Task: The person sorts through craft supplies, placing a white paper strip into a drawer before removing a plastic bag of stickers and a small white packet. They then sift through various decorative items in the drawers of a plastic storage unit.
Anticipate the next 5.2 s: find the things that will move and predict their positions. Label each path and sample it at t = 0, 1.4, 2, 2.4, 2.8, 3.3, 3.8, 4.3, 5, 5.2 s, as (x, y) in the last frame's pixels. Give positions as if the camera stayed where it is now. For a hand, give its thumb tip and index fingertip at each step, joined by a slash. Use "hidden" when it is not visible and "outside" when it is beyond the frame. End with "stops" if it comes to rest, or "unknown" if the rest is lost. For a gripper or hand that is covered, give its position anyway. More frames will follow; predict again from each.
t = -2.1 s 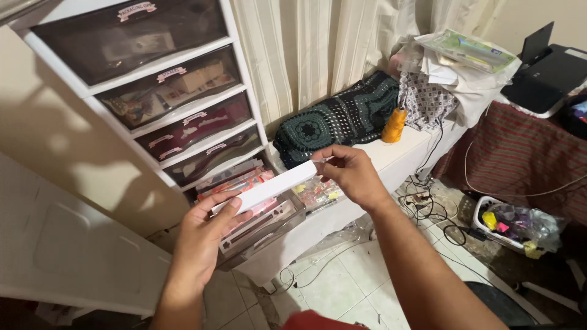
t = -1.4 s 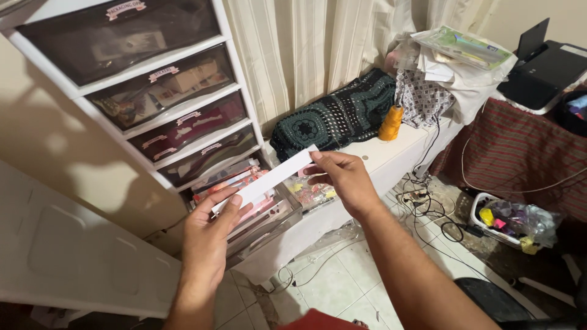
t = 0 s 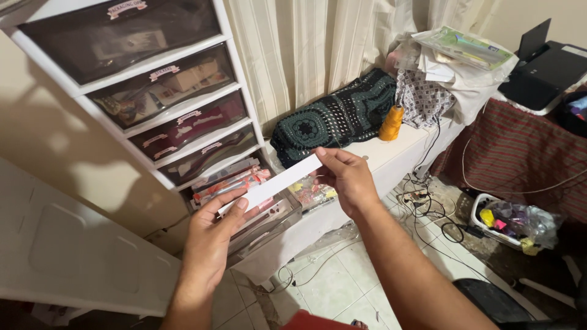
long white paper box with window: (271, 186) (268, 171) (247, 169) (226, 164) (231, 163) (236, 178) (239, 192) (234, 205) stops
long orange and blue patterned box with pink ribbon: (238, 186) (238, 186) (238, 186) (238, 186) (238, 186) (238, 186) (238, 186) (245, 215) (240, 219) (237, 218)
left hand: (241, 203)/(248, 192) (221, 181)/(233, 187) (220, 187)/(207, 176) (199, 185)/(192, 176) (202, 184)/(192, 173) (208, 195)/(197, 175) (213, 204)/(214, 188) (225, 217)/(233, 205) (223, 238)/(226, 227) (221, 233)/(223, 221)
right hand: (321, 150)/(313, 156) (301, 157)/(295, 149) (281, 155)/(277, 155) (269, 160)/(268, 159) (292, 174)/(289, 173) (288, 183)/(285, 175) (270, 217)/(270, 213) (261, 214)/(265, 214) (267, 215)/(261, 216) (271, 215)/(264, 214)

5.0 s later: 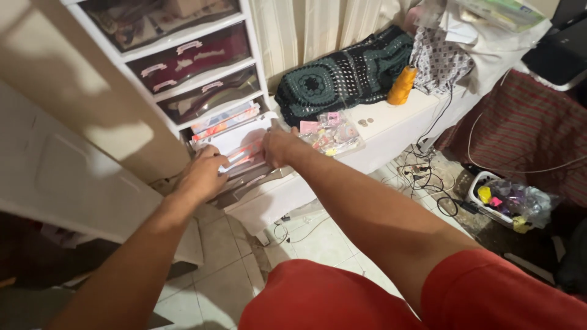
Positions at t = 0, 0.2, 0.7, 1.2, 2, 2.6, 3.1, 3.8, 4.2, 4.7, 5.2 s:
long orange and blue patterned box with pink ribbon: (243, 155) (240, 153) (216, 105) (262, 82) (336, 52) (419, 59) (419, 61) (448, 74) (454, 76) (454, 77) (453, 66)
left hand: (224, 175)/(228, 165) (223, 170)/(226, 159) (171, 118)/(177, 114) (211, 93)/(198, 71) (318, 106)/(333, 105) (308, 125)/(311, 123) (371, 30)/outside (426, 24)/(428, 24) (440, 13)/(440, 17) (432, 8)/(432, 13) (463, 49)/(454, 36)
right hand: (270, 159)/(264, 160) (274, 160)/(268, 158) (257, 116)/(262, 85) (306, 75)/(304, 62) (336, 93)/(329, 78) (405, 93)/(399, 93) (409, 101)/(402, 95) (457, 114)/(431, 111) (459, 120)/(438, 106) (464, 119)/(446, 109) (431, 116)/(443, 101)

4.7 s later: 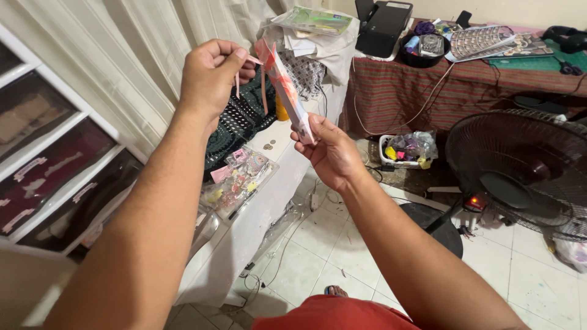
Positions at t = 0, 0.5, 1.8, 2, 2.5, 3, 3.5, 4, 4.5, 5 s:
long orange and blue patterned box with pink ribbon: (288, 93) (279, 86) (255, 135) (251, 135) (264, 153) (248, 138) (262, 134) (224, 142) (288, 117) (259, 152)
left hand: (243, 52)/(247, 54) (280, 72)/(271, 65) (255, 114)/(249, 88) (255, 127)/(250, 100) (260, 147)/(254, 123) (245, 139)/(236, 106) (248, 151)/(234, 129) (199, 167)/(193, 153) (171, 182)/(162, 169) (138, 189)/(131, 179)
right hand: (315, 117)/(302, 115) (290, 127)/(294, 111) (281, 93)/(280, 98) (282, 99)/(280, 102) (268, 124)/(255, 110) (268, 121)/(268, 129) (272, 99)/(276, 108) (237, 106)/(242, 114) (281, 114)/(290, 112) (287, 112)/(290, 114)

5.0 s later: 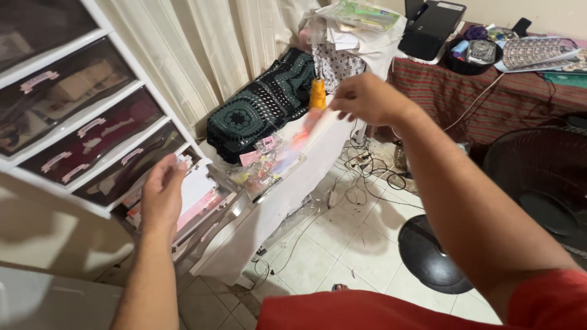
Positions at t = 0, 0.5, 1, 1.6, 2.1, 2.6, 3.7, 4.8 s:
long orange and blue patterned box with pink ribbon: (299, 142) (287, 130) (312, 126) (318, 158) (316, 154) (303, 142) (255, 139) (229, 143)
left hand: (184, 164)/(177, 155) (164, 151)/(192, 138) (157, 160)/(190, 150) (261, 157)/(278, 149) (293, 166)/(305, 158) (285, 164)/(289, 153) (221, 157)/(224, 156) (201, 172)/(191, 159)
right hand: (332, 106)/(335, 108) (311, 91)/(309, 102) (339, 97)/(338, 102) (322, 98)/(313, 103) (323, 97)/(322, 106) (329, 98)/(328, 106) (302, 106)/(299, 113) (285, 110)/(282, 117)

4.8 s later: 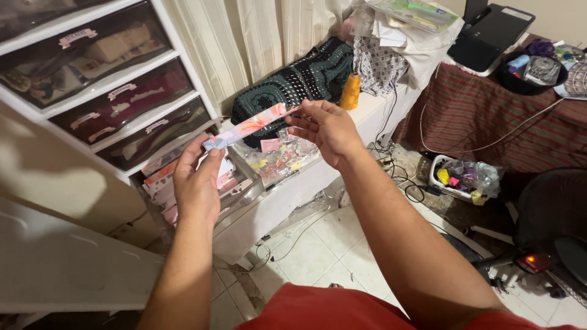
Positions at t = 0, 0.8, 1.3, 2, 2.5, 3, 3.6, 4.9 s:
long orange and blue patterned box with pink ribbon: (246, 126) (265, 129) (276, 120) (282, 121) (242, 126) (181, 149) (165, 153) (207, 199)
left hand: (214, 152)/(206, 137) (223, 138)/(230, 139) (246, 134)/(246, 125) (264, 133)/(263, 128) (220, 151)/(211, 136) (161, 169)/(149, 158) (137, 179)/(124, 161) (181, 218)/(183, 203)
right hand: (308, 101)/(303, 107) (323, 101)/(315, 109) (346, 102)/(337, 108) (354, 100)/(342, 105) (303, 96)/(297, 105) (204, 134)/(199, 120) (194, 139)/(188, 128) (215, 196)/(220, 192)

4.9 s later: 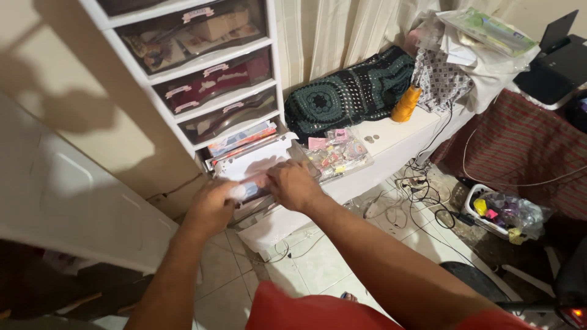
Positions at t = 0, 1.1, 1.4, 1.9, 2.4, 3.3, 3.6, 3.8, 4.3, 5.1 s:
long orange and blue patterned box with pink ribbon: (256, 184) (238, 187) (253, 183) stops
left hand: (234, 198)/(239, 184) (243, 192)/(237, 179) (260, 203)/(251, 184) (270, 198)/(263, 184) (277, 195)/(269, 186) (286, 195)/(282, 181) (280, 201)/(279, 190) (279, 203)/(279, 194) (274, 207)/(277, 201) (282, 206)/(278, 197)
right hand: (270, 183)/(273, 180) (316, 155)/(322, 141) (319, 167)/(324, 149) (331, 157)/(326, 143) (329, 173)/(326, 162) (349, 161)/(365, 147) (354, 148)/(363, 139) (333, 140)/(335, 121) (338, 136)/(335, 140) (344, 148)/(362, 145)

